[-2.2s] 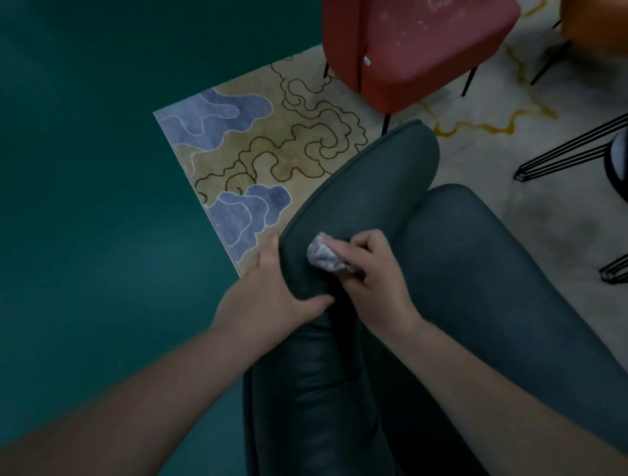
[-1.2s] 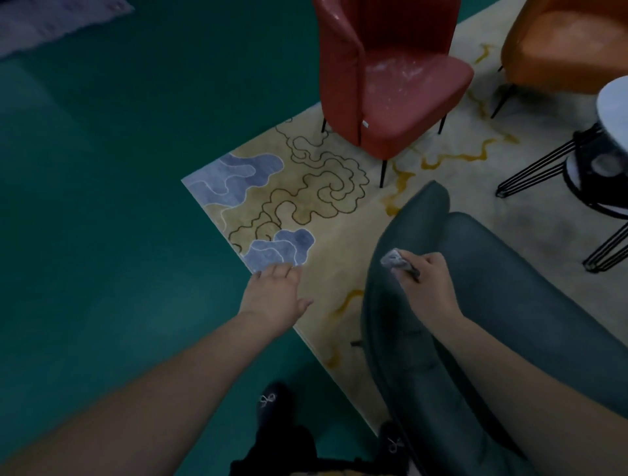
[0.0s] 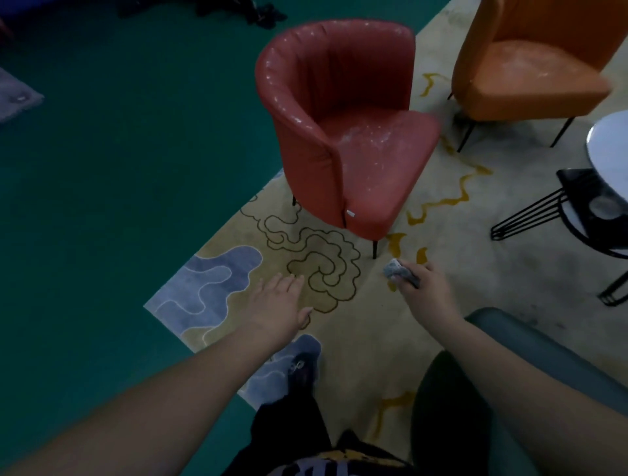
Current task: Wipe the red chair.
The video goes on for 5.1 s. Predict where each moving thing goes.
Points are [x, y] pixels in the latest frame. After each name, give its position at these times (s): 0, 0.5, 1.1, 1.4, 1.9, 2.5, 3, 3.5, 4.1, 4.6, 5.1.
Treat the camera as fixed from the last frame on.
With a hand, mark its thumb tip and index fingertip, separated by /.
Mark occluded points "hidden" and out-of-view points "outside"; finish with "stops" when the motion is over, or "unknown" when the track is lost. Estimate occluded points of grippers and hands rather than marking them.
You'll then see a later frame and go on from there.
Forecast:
small gray-blue cleaning cloth: [397, 271] [424, 195] [477, 122] [466, 104] [448, 57] [409, 46] [387, 83] [361, 151] [370, 185] [367, 195] [358, 196]
left hand: [311, 300]/[301, 268] [350, 209]/[349, 186] [411, 148]/[401, 133] [417, 130]/[405, 117] [401, 84]/[387, 82] [386, 86]/[367, 93] [393, 125]/[375, 134] [380, 178]/[365, 189] [383, 196]/[361, 209] [387, 201]/[367, 216] [387, 200]/[368, 218]
right hand: [395, 273]/[396, 258] [420, 195]/[425, 187] [476, 123]/[476, 116] [465, 106]/[462, 100] [448, 60]/[445, 53] [412, 47]/[403, 44] [392, 84]/[380, 82] [365, 152]/[354, 151] [370, 180]/[365, 189] [367, 192]/[360, 197] [356, 193]/[354, 199]

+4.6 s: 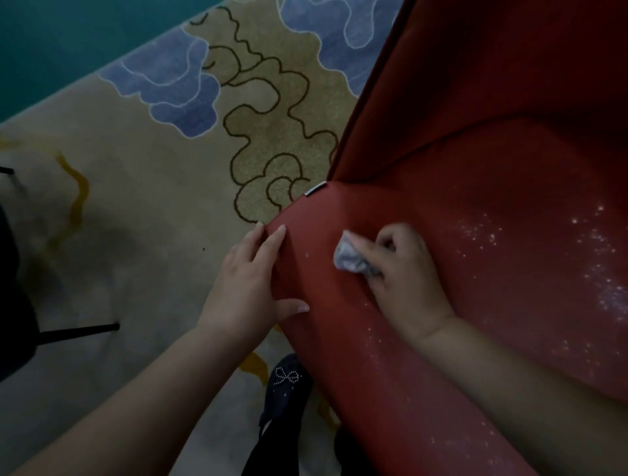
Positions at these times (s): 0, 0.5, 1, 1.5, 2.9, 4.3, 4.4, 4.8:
small gray-blue cleaning cloth: [351, 256] [355, 227] [406, 232] [389, 296] [451, 251] [502, 213] [501, 213] [493, 161]
left hand: [309, 307]/[282, 221] [311, 306]/[275, 221] [336, 291]/[317, 215] [350, 304]/[340, 230] [401, 279]/[393, 228] [429, 261]/[414, 209] [429, 261]/[414, 209] [429, 233]/[417, 184]
right hand: [368, 266]/[348, 229] [368, 223]/[349, 208] [412, 240]/[401, 218] [404, 304]/[384, 272] [448, 264]/[446, 239] [509, 209]/[513, 192] [500, 218]/[515, 190] [485, 173]/[492, 146]

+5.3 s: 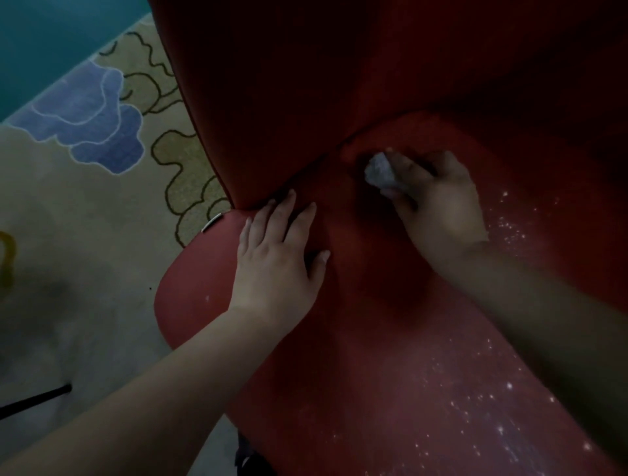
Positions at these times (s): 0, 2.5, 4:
small gray-blue cleaning cloth: [383, 173] [556, 211] [592, 273]
left hand: [325, 249]/[308, 200] [440, 227]/[427, 176] [419, 302]/[418, 246]
right hand: [385, 189]/[393, 145] [558, 226]/[560, 229] [584, 276]/[602, 289]

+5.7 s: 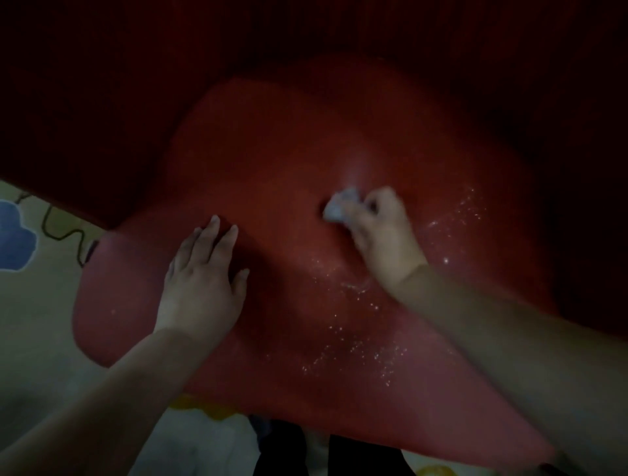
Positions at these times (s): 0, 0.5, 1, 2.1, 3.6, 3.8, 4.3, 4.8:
small gray-blue cleaning cloth: [342, 206] [344, 212] [315, 229] [267, 336] [411, 334] [371, 350] [408, 339] [432, 299]
left hand: [243, 270]/[229, 226] [242, 288]/[228, 239] [225, 319]/[202, 274] [191, 345]/[175, 298] [295, 350]/[290, 300] [311, 343]/[304, 293] [354, 347]/[339, 287] [371, 327]/[350, 265]
right hand: [326, 224]/[353, 221] [339, 227]/[338, 215] [322, 246]/[312, 223] [279, 357]/[247, 330] [413, 348]/[405, 317] [347, 364]/[362, 350] [405, 355]/[396, 326] [430, 313]/[423, 283]

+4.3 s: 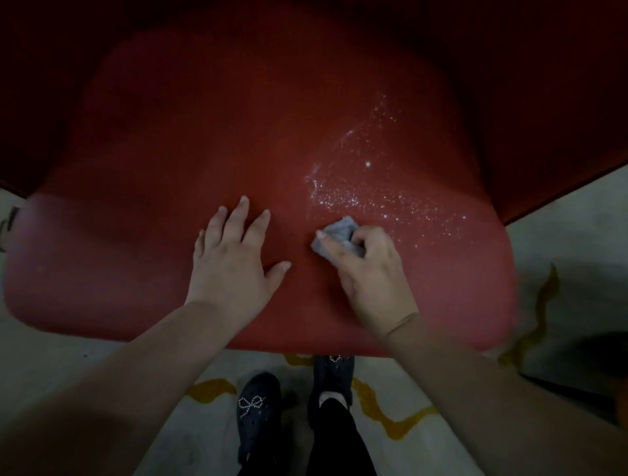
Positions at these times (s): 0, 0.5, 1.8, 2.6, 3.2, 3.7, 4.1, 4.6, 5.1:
small gray-blue cleaning cloth: [337, 238] [353, 195] [303, 163] [356, 123] [355, 72] [393, 181] [413, 197] [431, 212] [464, 139]
left hand: [288, 259]/[264, 206] [303, 239]/[272, 183] [290, 238]/[259, 169] [329, 174]/[303, 116] [338, 168]/[309, 113] [354, 161]/[331, 116] [365, 171]/[349, 126] [374, 188]/[359, 142] [369, 188]/[359, 141]
right hand: [335, 254]/[323, 230] [349, 205]/[344, 185] [306, 173]/[287, 157] [358, 137]/[343, 112] [360, 73]/[348, 58] [385, 196]/[386, 170] [405, 213]/[406, 185] [428, 228]/[433, 203] [455, 140]/[487, 131]

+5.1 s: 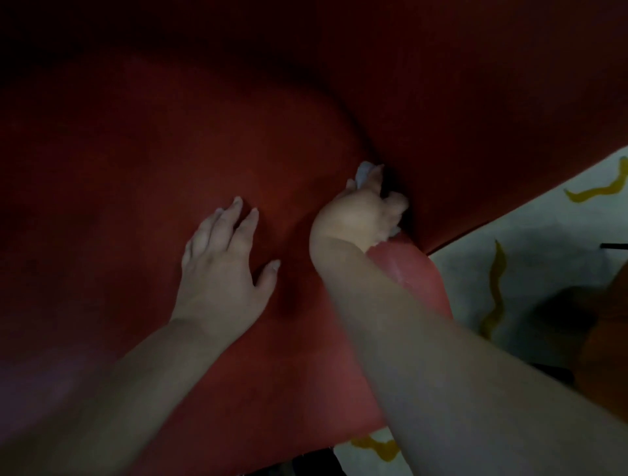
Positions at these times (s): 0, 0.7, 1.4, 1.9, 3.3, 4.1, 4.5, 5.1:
small gray-blue cleaning cloth: [367, 177] [368, 202] [340, 300] [361, 308] hidden hidden hidden hidden
left hand: [275, 262]/[251, 210] [264, 274]/[242, 221] [262, 331]/[244, 272] [181, 357]/[159, 303] unknown
right hand: [358, 180]/[388, 163] [355, 218]/[374, 186] [326, 313]/[339, 286] [347, 325]/[354, 301] unknown

